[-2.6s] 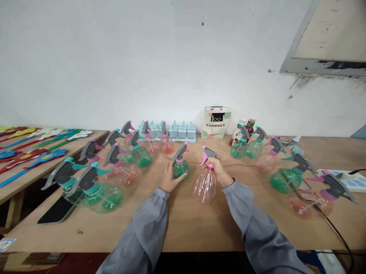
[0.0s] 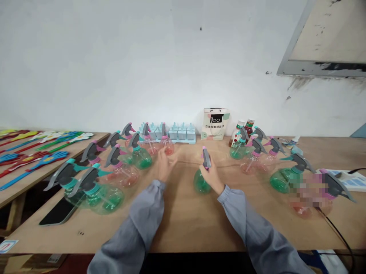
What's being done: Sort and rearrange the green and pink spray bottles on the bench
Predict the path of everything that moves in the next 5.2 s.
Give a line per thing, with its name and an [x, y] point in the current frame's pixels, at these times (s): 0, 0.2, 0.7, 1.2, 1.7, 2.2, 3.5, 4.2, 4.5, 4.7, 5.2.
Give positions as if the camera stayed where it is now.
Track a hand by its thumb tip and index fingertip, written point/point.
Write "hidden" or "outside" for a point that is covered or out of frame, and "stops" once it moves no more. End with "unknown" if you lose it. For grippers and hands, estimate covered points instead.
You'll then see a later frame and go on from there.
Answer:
green spray bottle with pink trigger: [202, 177] [205, 175] [210, 179] [211, 175] [209, 178] [211, 180] hidden [226, 185] [256, 180] [263, 179] [265, 176]
pink spray bottle with pink trigger: [166, 143] [166, 142] [171, 148] [180, 162] [183, 165] stops
left hand: [176, 156]/[167, 147] [172, 145]/[160, 136] [177, 152]/[169, 145] [186, 170]/[177, 157] [190, 174]/[180, 158] stops
right hand: [200, 166]/[199, 153] [201, 159]/[199, 152] [204, 160]/[197, 157] [208, 157]/[201, 149] [206, 159]/[203, 156] [205, 162]/[201, 160] unknown

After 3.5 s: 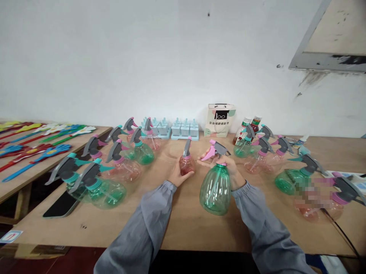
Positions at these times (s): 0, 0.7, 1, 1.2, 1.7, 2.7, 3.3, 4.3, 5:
green spray bottle with pink trigger: hidden [230, 184] [262, 181] [269, 180] [271, 177] [275, 177] stops
pink spray bottle with pink trigger: [186, 162] [187, 162] [187, 162] [187, 161] [187, 161] [186, 162] [199, 172] [204, 177] [207, 173]
green spray bottle with teal trigger: [105, 191] [105, 191] [105, 191] [105, 191] [105, 191] [105, 191] [105, 191] [106, 189] [182, 157]
left hand: [193, 173]/[184, 155] [192, 172]/[183, 155] [192, 172]/[183, 155] [192, 172]/[183, 155] [192, 172]/[183, 155] [193, 173]/[184, 155] [203, 185]/[197, 164] [122, 182]/[95, 185] [190, 164]/[178, 151]

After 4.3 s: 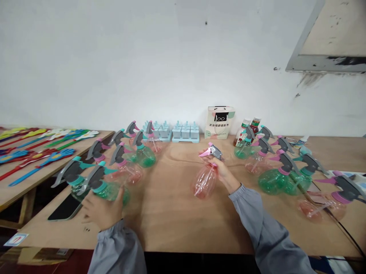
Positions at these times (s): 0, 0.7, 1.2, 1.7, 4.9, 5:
pink spray bottle with pink trigger: [205, 178] [207, 174] [208, 179] [208, 180] [298, 204] [298, 204]
green spray bottle with teal trigger: [109, 192] [183, 160] [182, 161] [183, 161] [187, 164] [189, 165]
left hand: [125, 185]/[99, 188] [192, 166]/[179, 153] [190, 169]/[177, 155] [190, 170]/[177, 155] [192, 171]/[182, 159] [194, 173]/[183, 160]
right hand: [207, 160]/[202, 151] [210, 159]/[204, 151] [214, 159]/[211, 156] [212, 161]/[211, 159] unknown

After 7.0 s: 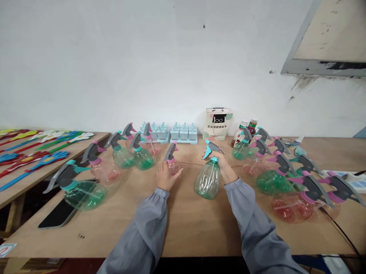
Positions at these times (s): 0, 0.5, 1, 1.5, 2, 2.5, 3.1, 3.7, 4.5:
green spray bottle with teal trigger: [208, 177] [205, 182] [204, 182] [204, 181] [218, 162] [223, 154] [228, 147] stops
pink spray bottle with pink trigger: [171, 163] [172, 163] [172, 162] [172, 162] [172, 162] [172, 163] [172, 163] [185, 168] [200, 172]
left hand: [181, 168]/[171, 162] [181, 168]/[171, 161] [181, 168]/[172, 161] [181, 168]/[172, 161] [180, 168]/[171, 161] [180, 168]/[171, 160] [181, 168]/[171, 160] [188, 175]/[180, 162] [150, 155]/[127, 155]
right hand: [209, 156]/[206, 154] [204, 159]/[199, 159] [203, 159]/[198, 160] [205, 157]/[200, 158] [216, 147]/[217, 151] [216, 154]/[228, 149] [221, 147]/[234, 149] [193, 159]/[198, 146] [199, 156]/[197, 154]

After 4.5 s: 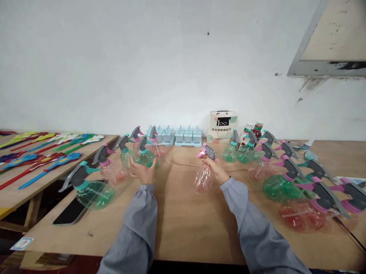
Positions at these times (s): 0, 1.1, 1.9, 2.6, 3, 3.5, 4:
pink spray bottle with pink trigger: [204, 175] [205, 181] [206, 179] [204, 179] [205, 176] [243, 169] [242, 164]
green spray bottle with teal trigger: [146, 158] [179, 168] stops
left hand: [155, 157]/[133, 157] [184, 175]/[173, 164] stops
right hand: [203, 159]/[201, 156] [204, 162]/[198, 157] [208, 161]/[205, 156] [205, 161]/[201, 157] [208, 156]/[207, 155] [241, 150]/[243, 151] [239, 155]/[240, 156]

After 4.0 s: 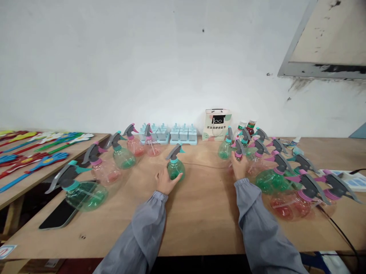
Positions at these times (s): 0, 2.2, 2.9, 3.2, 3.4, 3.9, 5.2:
green spray bottle with teal trigger: [175, 167] [199, 178] [198, 181] [197, 183] [198, 185] [198, 183] [243, 180]
pink spray bottle with pink trigger: [152, 145] [155, 149] [169, 172] stops
left hand: [180, 173]/[169, 162] [163, 150]/[153, 143] [177, 174]/[167, 166] stops
right hand: [233, 151]/[235, 153] [197, 162]/[193, 157] [202, 161]/[200, 157] [199, 163]/[196, 159] [200, 162]/[196, 160] [199, 162]/[196, 159] [247, 159]/[246, 162]

